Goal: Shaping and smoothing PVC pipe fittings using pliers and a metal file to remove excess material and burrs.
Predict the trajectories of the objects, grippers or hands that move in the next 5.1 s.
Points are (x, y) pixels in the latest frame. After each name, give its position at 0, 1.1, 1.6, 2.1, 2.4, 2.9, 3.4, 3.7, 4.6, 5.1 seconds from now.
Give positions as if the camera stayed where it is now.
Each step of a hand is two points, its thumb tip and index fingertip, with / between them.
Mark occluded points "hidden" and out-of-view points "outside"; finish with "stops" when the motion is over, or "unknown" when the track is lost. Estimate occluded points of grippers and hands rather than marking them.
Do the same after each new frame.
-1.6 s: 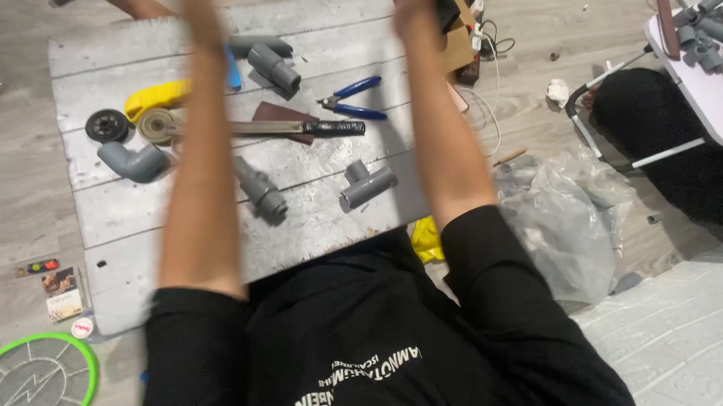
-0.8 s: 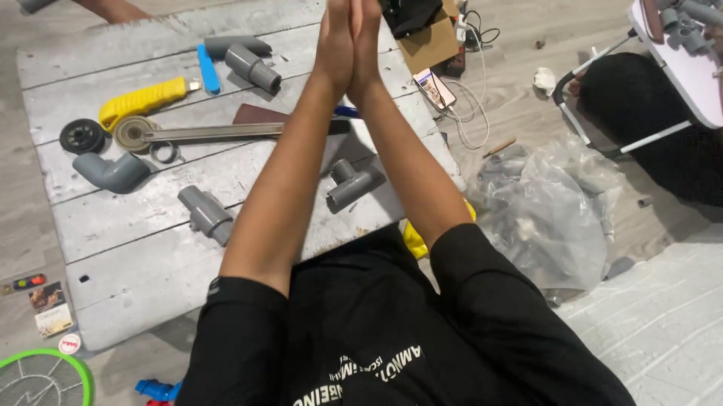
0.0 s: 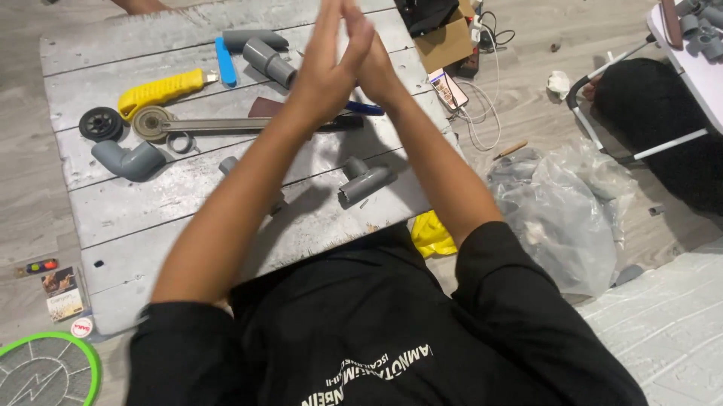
left hand: (362, 38)/outside (266, 156)/(268, 145) (263, 157)/(267, 146) (265, 157)/(268, 147) (264, 158)/(267, 147) (266, 159)/(268, 147) stops
right hand: (351, 30)/(333, 2) (341, 104)/(339, 68) stops

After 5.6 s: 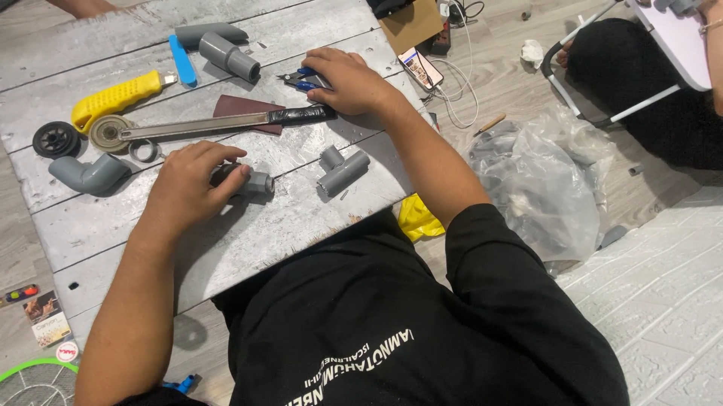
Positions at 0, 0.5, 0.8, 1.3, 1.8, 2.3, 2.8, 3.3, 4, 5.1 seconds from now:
blue-handled cutting pliers: (304, 80) (305, 72) (303, 61) (293, 55) (291, 56) (290, 67) (263, 101) (257, 112) (253, 116) (255, 111)
gray stepped PVC fitting with side hole: (246, 182) (246, 183) (245, 181) (244, 174) (236, 165) (187, 135) (192, 138) (192, 141) (197, 146) (211, 154)
left hand: (244, 172)/(241, 157) (260, 208)/(253, 164) (253, 203)/(253, 164) (256, 191)/(248, 154) (246, 176)/(231, 138) (213, 151)/(181, 118) (216, 155)/(187, 121) (219, 156)/(193, 124) (221, 158)/(209, 130) (203, 136)/(219, 147)
right hand: (312, 96)/(305, 64) (312, 83)/(302, 55) (306, 73)/(297, 54) (304, 67)/(289, 50) (298, 64)/(286, 51) (291, 80)/(281, 54) (269, 117)/(254, 78) (266, 128)/(254, 91) (268, 104)/(269, 108) (259, 106)/(271, 93)

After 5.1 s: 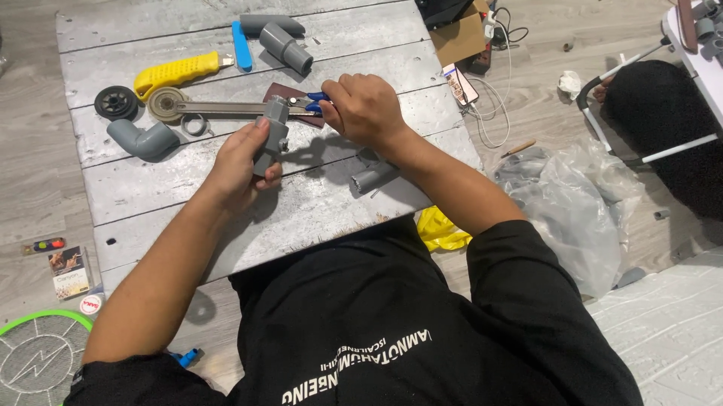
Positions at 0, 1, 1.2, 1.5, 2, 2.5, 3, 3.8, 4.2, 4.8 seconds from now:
blue-handled cutting pliers: (312, 103) (306, 107) (309, 111) (322, 117) (327, 123) (323, 102) (319, 104) (320, 110) (319, 102) (324, 107)
gray stepped PVC fitting with side hole: (271, 135) (266, 128) (268, 130) (273, 139) (274, 139) (264, 121) (265, 124) (268, 127) (270, 118) (270, 127)
left hand: (263, 119)/(274, 132) (282, 140)/(268, 120) (289, 139)/(266, 124) (295, 159)/(274, 125) (288, 156)/(277, 120) (274, 144)/(261, 95) (281, 146)/(268, 100) (284, 148)/(268, 105) (284, 145)/(276, 115) (284, 154)/(274, 118)
right hand: (319, 98)/(329, 89) (323, 100)/(317, 93) (324, 101)/(327, 104) (332, 99)/(349, 122) (330, 101)/(339, 140) (322, 116)/(318, 91) (317, 123)/(316, 93) (317, 127)/(322, 102) (314, 111)/(323, 89) (323, 115)/(324, 94)

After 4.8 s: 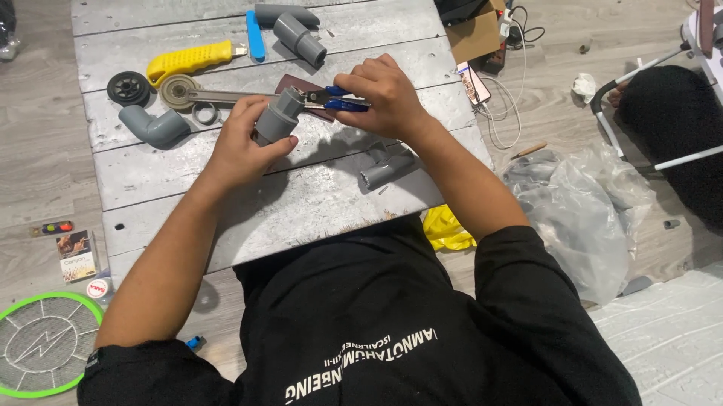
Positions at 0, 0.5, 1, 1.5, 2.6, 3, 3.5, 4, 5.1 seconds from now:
left hand: (292, 144)/(283, 107) (293, 148)/(288, 116) (294, 141)/(284, 103) (294, 157)/(294, 128) (296, 142)/(280, 99) (294, 142)/(280, 100) (296, 148)/(284, 102) (296, 158)/(293, 112) (282, 143)/(278, 95)
right hand: (333, 106)/(335, 85) (333, 126)/(327, 89) (325, 121)/(329, 94) (328, 115)/(328, 89) (322, 116)/(319, 74) (322, 117)/(325, 89) (327, 119)/(328, 98) (342, 133)/(337, 119) (332, 102)/(326, 74)

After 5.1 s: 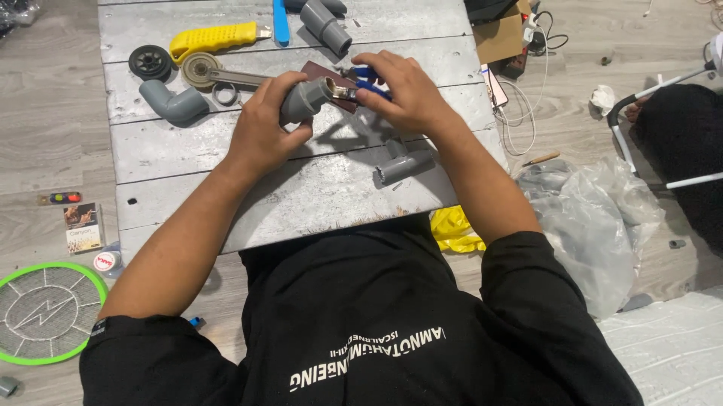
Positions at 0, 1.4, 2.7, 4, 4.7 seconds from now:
right hand: (358, 91)/(354, 62) (352, 111)/(356, 81) (351, 112)/(342, 75) (350, 100)/(352, 68) (347, 109)/(348, 74)

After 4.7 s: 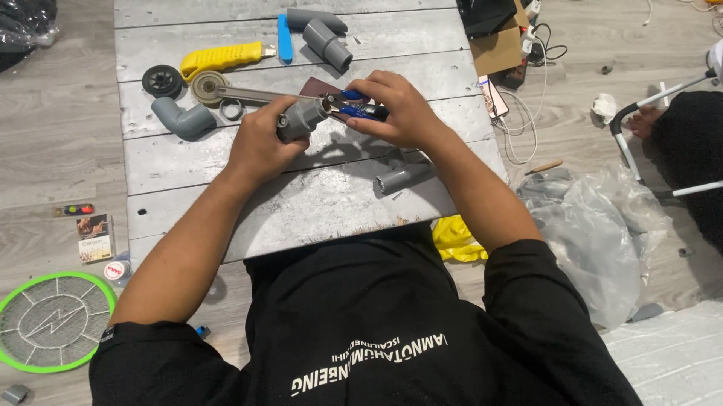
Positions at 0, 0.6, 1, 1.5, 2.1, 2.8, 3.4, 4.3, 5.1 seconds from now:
left hand: (301, 143)/(304, 103) (313, 150)/(303, 117) (312, 152)/(301, 118) (315, 145)/(300, 110) (315, 152)/(311, 126) (314, 141)/(305, 105) (291, 129)/(297, 96) (309, 127)/(289, 94) (315, 128)/(295, 96)
right hand: (349, 123)/(349, 90) (348, 122)/(352, 96) (351, 129)/(349, 93) (351, 124)/(350, 98) (354, 124)/(347, 106) (354, 125)/(346, 91) (354, 129)/(349, 91) (362, 127)/(363, 78) (351, 140)/(341, 95)

